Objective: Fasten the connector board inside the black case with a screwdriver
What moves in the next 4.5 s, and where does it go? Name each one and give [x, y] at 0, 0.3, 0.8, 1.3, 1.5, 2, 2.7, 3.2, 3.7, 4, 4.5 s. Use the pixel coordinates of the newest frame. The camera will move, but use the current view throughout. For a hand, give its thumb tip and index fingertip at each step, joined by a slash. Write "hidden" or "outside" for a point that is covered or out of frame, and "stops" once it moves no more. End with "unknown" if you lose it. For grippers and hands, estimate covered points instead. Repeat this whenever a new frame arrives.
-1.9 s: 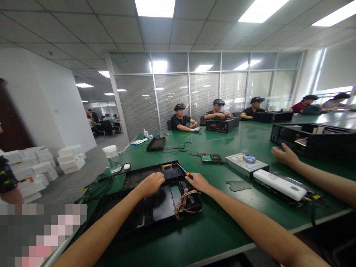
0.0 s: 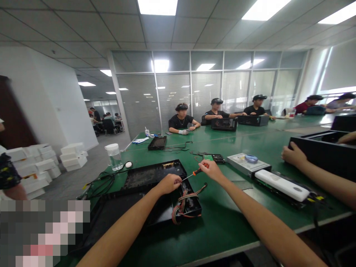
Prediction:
orange-handled screwdriver: [194, 174] [194, 175] [183, 174] [179, 173] [179, 173] [202, 158] [201, 225] [205, 213] [194, 187] [199, 180] [204, 171]
black case panel with ribbon cables: [146, 208] [146, 208] [146, 208] [146, 208] [146, 208] [146, 208] [146, 208] [153, 203] [148, 178] stops
black case panel with small connector board: [154, 175] [154, 175] [154, 175] [154, 175] [154, 175] [154, 175] [156, 172] [157, 167] [149, 201] [150, 210] [148, 207]
left hand: [179, 185]/[182, 184] [180, 185]/[182, 185] [180, 185]/[181, 186] [179, 186]/[180, 186] [179, 186]/[180, 186] [177, 180]/[179, 182] [159, 177]/[161, 170] [160, 177]/[162, 175] [151, 221]/[150, 221] [157, 232]/[158, 231] [169, 209]/[167, 205]
right hand: [200, 165]/[201, 169] [198, 168]/[199, 171] [183, 168]/[184, 165] [172, 162]/[178, 159] [172, 163]/[181, 162] [211, 157]/[207, 164] [207, 224]/[200, 219] [211, 212]/[208, 210] [197, 186]/[187, 176] [203, 179]/[195, 176] [206, 174]/[203, 173]

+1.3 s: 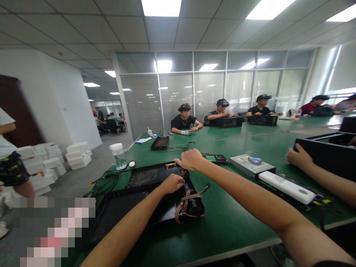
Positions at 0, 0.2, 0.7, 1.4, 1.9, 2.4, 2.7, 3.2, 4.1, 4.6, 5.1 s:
orange-handled screwdriver: [183, 173] [183, 172] [205, 158] [205, 224] [209, 213] [198, 187] [203, 180] [207, 171] [205, 174] [201, 167] [201, 171]
black case panel with ribbon cables: [150, 208] [150, 208] [150, 208] [151, 206] [158, 201] [153, 176] stops
black case panel with small connector board: [157, 175] [157, 175] [157, 175] [160, 172] [161, 167] [154, 200] [155, 208] [152, 205] stops
left hand: [183, 185]/[184, 186] [182, 185]/[184, 186] [181, 180]/[183, 181] [163, 176]/[165, 169] [165, 176]/[166, 174] [157, 218]/[156, 218] [162, 229]/[163, 228] [174, 207]/[171, 203] [188, 182]/[187, 184] [186, 184]/[187, 186] [186, 183]/[189, 178]
right hand: [177, 162]/[182, 159] [177, 162]/[185, 162] [215, 158]/[211, 164] [211, 223]/[204, 218] [215, 211]/[212, 209] [201, 186]/[191, 176] [207, 179]/[199, 176] [209, 174]/[206, 173] [207, 175]/[204, 174] [205, 174]/[204, 170] [207, 163]/[206, 167]

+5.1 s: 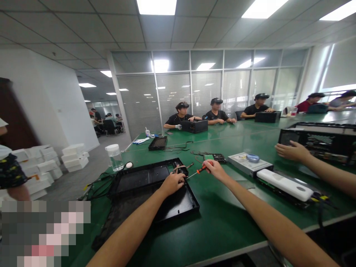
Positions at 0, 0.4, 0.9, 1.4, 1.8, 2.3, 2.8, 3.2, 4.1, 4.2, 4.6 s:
orange-handled screwdriver: [199, 171] [195, 174] [186, 170] [184, 169] [185, 167] [207, 156] [211, 158] [203, 230] [210, 182] [211, 179] [212, 167]
black case panel with ribbon cables: [147, 177] [147, 177] [147, 177] [147, 177] [147, 177] [147, 177] [147, 177] [147, 177] [144, 196] [146, 205] [150, 205]
black case panel with small connector board: [149, 208] [149, 208] [149, 208] [149, 208] [149, 208] [149, 208] [149, 208] [152, 209] [158, 174] [159, 169] [155, 177]
left hand: [183, 184]/[186, 179] [183, 185]/[186, 181] [184, 185]/[187, 179] [183, 185]/[185, 176] [183, 185]/[185, 177] [185, 184]/[188, 182] [186, 187]/[185, 183] [161, 179]/[158, 176] [162, 216]/[162, 214] [162, 229]/[163, 228] [168, 221]/[163, 219]
right hand: [204, 163]/[203, 167] [200, 168]/[200, 172] [185, 161]/[185, 159] [178, 160]/[182, 157] [180, 161]/[186, 163] [213, 157]/[210, 162] [201, 161]/[203, 166] [204, 226]/[199, 221] unknown

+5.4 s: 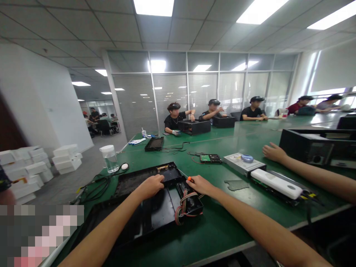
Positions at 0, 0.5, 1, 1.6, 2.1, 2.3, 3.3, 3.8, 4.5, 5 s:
orange-handled screwdriver: [189, 179] [193, 173] [192, 175] [193, 167] [195, 171] [194, 173] [180, 173] [181, 173] [202, 157] [206, 159]
left hand: [160, 188]/[160, 189] [174, 184]/[178, 183] [179, 183]/[181, 183] [178, 182]/[181, 183] [179, 184]/[181, 185] [178, 185]/[181, 186] [177, 187]/[178, 188] [177, 187]/[178, 188] [177, 185]/[179, 185] [162, 202]/[160, 200]
right hand: [187, 182]/[189, 186] [190, 177]/[194, 182] [192, 179]/[195, 182] [198, 176]/[198, 171] [201, 161]/[199, 167] [200, 164]/[199, 169] [176, 163]/[183, 164] [178, 166]/[184, 165] [211, 159]/[208, 163] [202, 163]/[203, 165]

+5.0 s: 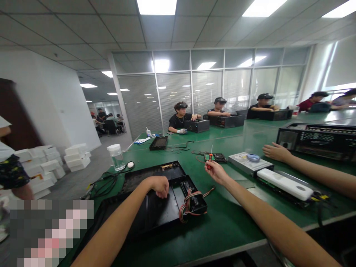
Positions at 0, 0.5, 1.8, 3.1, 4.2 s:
orange-handled screwdriver: [210, 158] [202, 221] [198, 184] [199, 175] [198, 168]
black case panel with ribbon cables: [149, 209] [151, 208] [149, 176] stops
black case panel with small connector board: [153, 177] [153, 175] [154, 212] [150, 205] [150, 205]
left hand: [167, 199]/[165, 197] [161, 181]/[159, 171] [163, 240]/[166, 233] [186, 178]/[185, 179] [182, 181]/[183, 181]
right hand: [206, 162]/[207, 163] [207, 222]/[201, 215] [202, 184]/[192, 178] [198, 177]/[197, 178] [205, 163]/[203, 167]

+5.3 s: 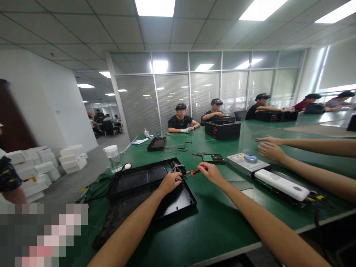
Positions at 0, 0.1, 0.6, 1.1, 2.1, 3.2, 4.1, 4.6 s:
orange-handled screwdriver: [194, 173] [193, 173] [193, 173] [189, 172] [199, 173] [192, 223] [202, 182] [206, 168]
black case panel with ribbon cables: [146, 178] [146, 178] [146, 178] [146, 178] [146, 178] [147, 176] [141, 205] [150, 212]
black case panel with small connector board: [147, 208] [147, 208] [147, 208] [147, 208] [147, 208] [151, 206] [155, 172] [156, 177]
left hand: [181, 182]/[183, 177] [181, 182]/[183, 178] [181, 182]/[183, 181] [181, 183]/[183, 181] [181, 182]/[184, 179] [159, 181]/[158, 181] [156, 231]/[160, 228] [166, 206]/[163, 200]
right hand: [199, 168]/[198, 169] [199, 168]/[198, 169] [198, 167]/[198, 169] [192, 167]/[195, 167] [206, 162]/[206, 168] [200, 222]/[196, 215] [194, 180]/[187, 181] [204, 173]/[206, 176]

